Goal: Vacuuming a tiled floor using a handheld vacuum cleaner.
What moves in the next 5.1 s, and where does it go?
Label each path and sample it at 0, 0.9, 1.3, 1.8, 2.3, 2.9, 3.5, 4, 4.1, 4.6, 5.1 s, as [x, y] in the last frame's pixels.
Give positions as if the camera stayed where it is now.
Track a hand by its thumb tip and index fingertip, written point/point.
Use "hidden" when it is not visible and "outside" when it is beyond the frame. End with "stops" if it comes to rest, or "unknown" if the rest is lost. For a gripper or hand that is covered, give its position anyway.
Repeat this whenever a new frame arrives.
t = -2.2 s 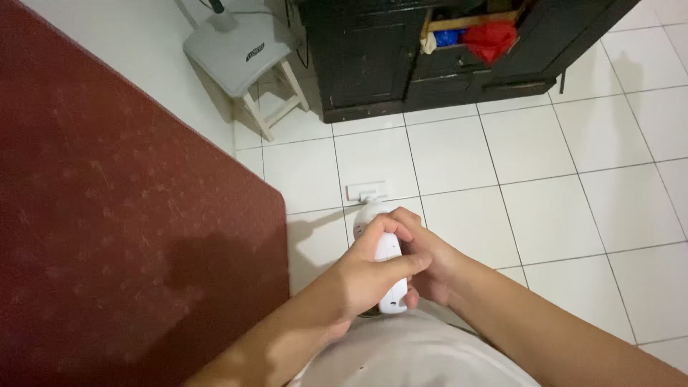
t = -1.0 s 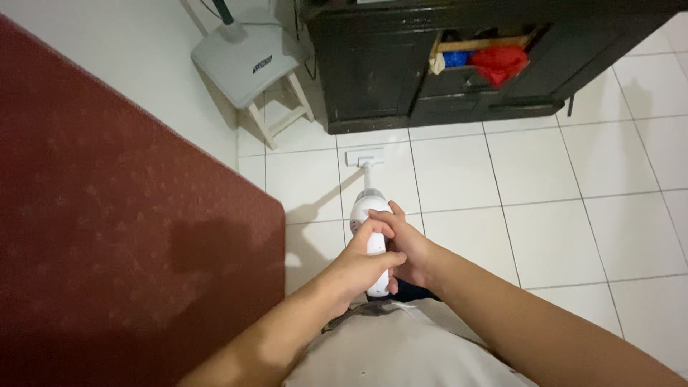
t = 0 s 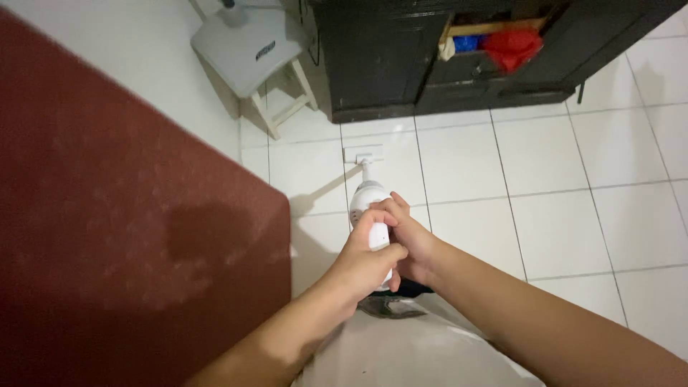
white stick vacuum cleaner: [369, 200] [374, 212] [370, 221] [357, 187] [356, 182] [342, 224] [342, 216] [341, 184] [340, 182] [325, 224] [322, 224]
left hand: [403, 251]/[397, 225] [422, 250]/[408, 235] [429, 249]/[415, 245] [406, 215]/[392, 205] [396, 214]/[387, 204] [383, 254]/[376, 252] [391, 251]/[375, 234] [370, 196]/[367, 205] [368, 197]/[366, 206] [355, 243]/[350, 253] [353, 272]/[348, 249]
right hand: [376, 203]/[377, 192] [392, 203]/[375, 213] [388, 218]/[375, 226] [369, 182]/[354, 211] [366, 181]/[358, 187] [351, 222]/[329, 244] [357, 210]/[339, 233] [359, 184]/[356, 179] [352, 183]/[362, 174] [331, 229]/[355, 212] [326, 223]/[340, 213]

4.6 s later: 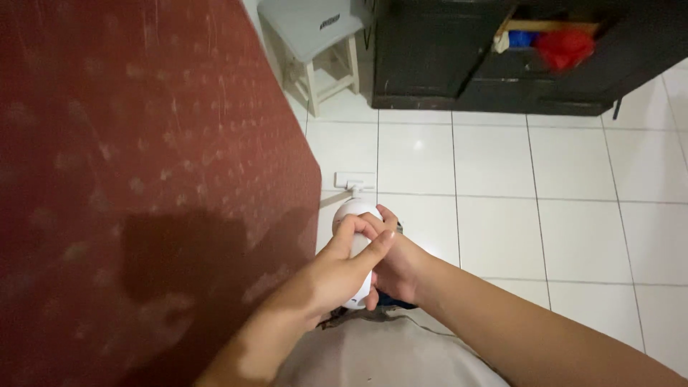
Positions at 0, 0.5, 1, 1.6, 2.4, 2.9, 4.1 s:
white stick vacuum cleaner: [355, 213] [353, 211] [366, 188] [380, 212] [381, 241] [376, 249] [382, 244]
left hand: [388, 233]/[379, 243] [383, 261]/[378, 238] [392, 233]/[385, 210] [412, 274]/[404, 244] [413, 306]/[402, 276] [413, 306]/[403, 281] [409, 303]/[400, 275]
right hand: [359, 218]/[381, 207] [357, 211]/[367, 205] [372, 190]/[392, 188] [396, 219]/[402, 212] [388, 247]/[399, 237] [386, 254]/[388, 243] [384, 249]/[403, 243]

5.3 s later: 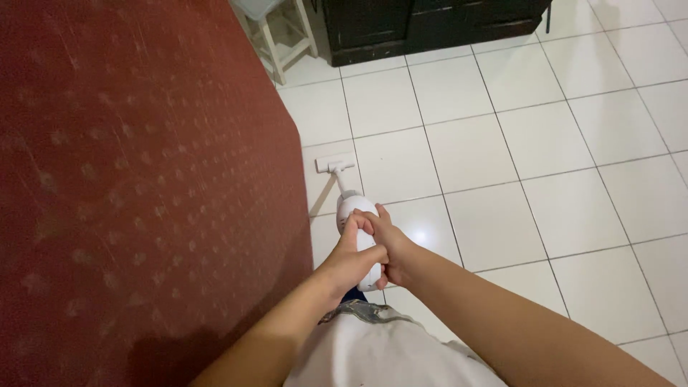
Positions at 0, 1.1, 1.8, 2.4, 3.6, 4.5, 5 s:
white stick vacuum cleaner: [355, 207] [372, 237] [376, 210] [375, 210] [384, 209] [381, 222] [392, 240]
left hand: [384, 257]/[374, 235] [382, 243]/[394, 264] [361, 214]/[364, 212] [362, 221]/[371, 217] [380, 218]/[392, 220] [393, 275]/[397, 221] [400, 290]/[407, 242]
right hand: [359, 210]/[380, 206] [391, 233]/[362, 256] [373, 230]/[404, 215] [371, 230]/[387, 205] [381, 237]/[387, 212] [378, 256]/[421, 216] [384, 272]/[417, 230]

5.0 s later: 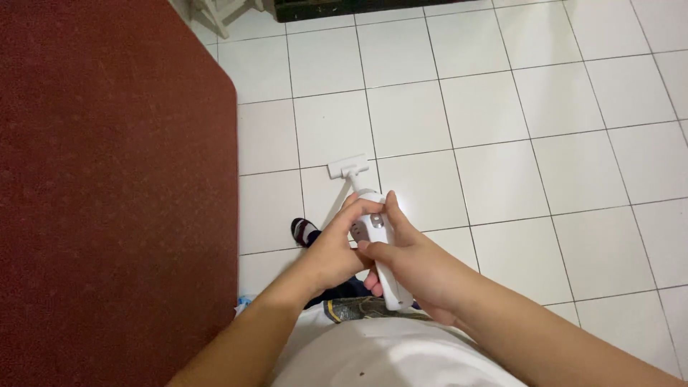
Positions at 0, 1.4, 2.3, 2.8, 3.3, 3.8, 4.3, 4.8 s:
white stick vacuum cleaner: [368, 210] [370, 191] [382, 191] [380, 159] [383, 170] [398, 186] [402, 184] [420, 189]
left hand: [376, 261]/[384, 211] [370, 239]/[385, 202] [376, 241]/[398, 201] [372, 205]/[392, 162] [380, 223]/[397, 174] [389, 233]/[406, 187] [391, 228]/[416, 185] [414, 227]/[430, 192]
right hand: [357, 242]/[394, 199] [365, 234]/[397, 195] [378, 227]/[408, 192] [377, 188]/[403, 158] [375, 204]/[407, 169] [388, 219]/[402, 178] [402, 220]/[418, 184] [419, 215]/[438, 187]

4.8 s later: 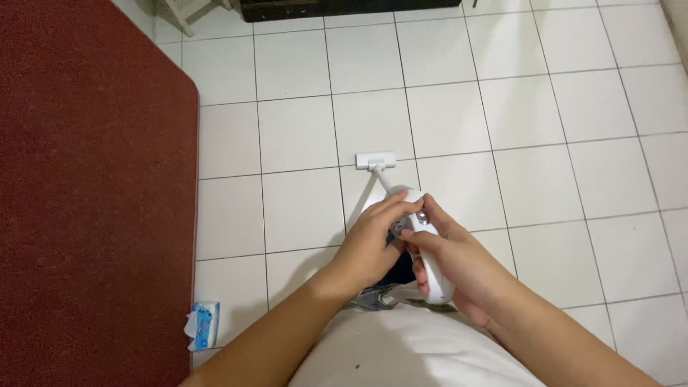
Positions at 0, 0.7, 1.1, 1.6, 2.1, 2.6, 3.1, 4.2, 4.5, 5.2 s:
white stick vacuum cleaner: [409, 202] [394, 186] [396, 187] [397, 199] [397, 194] [389, 182] [395, 186] [374, 176] [374, 173] [401, 205]
left hand: [402, 240]/[419, 205] [385, 223]/[398, 186] [383, 230]/[402, 192] [394, 237]/[411, 201] [382, 231]/[410, 201] [377, 217]/[399, 189] [379, 229]/[406, 200] [364, 224]/[384, 187] [363, 225]/[382, 184] [392, 254]/[411, 212]
right hand: [407, 229]/[426, 200] [390, 217]/[407, 179] [392, 220]/[410, 182] [397, 224]/[412, 195] [387, 222]/[401, 187] [388, 216]/[397, 177] [385, 223]/[401, 186] [371, 221]/[384, 175] [368, 217]/[381, 174] [396, 250]/[415, 205]

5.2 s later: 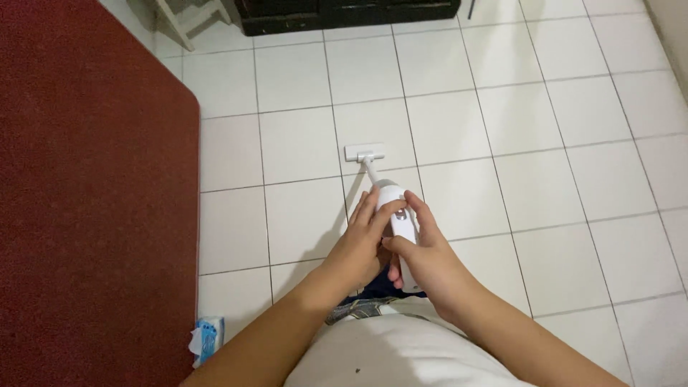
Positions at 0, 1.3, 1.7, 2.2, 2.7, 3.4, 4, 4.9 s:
white stick vacuum cleaner: [391, 198] [397, 162] [406, 185] [423, 211] [416, 193] [403, 168] [424, 198] [418, 165]
left hand: [385, 248]/[401, 204] [391, 218]/[406, 169] [396, 240]/[417, 192] [417, 249]/[431, 210] [405, 238]/[424, 201] [393, 220]/[412, 174] [419, 244]/[437, 207] [410, 210]/[428, 170]
right hand: [387, 241]/[405, 197] [394, 201]/[412, 164] [405, 226]/[426, 187] [415, 244]/[441, 206] [403, 232]/[435, 195] [399, 201]/[423, 167] [426, 235]/[449, 203] [418, 193]/[436, 163]

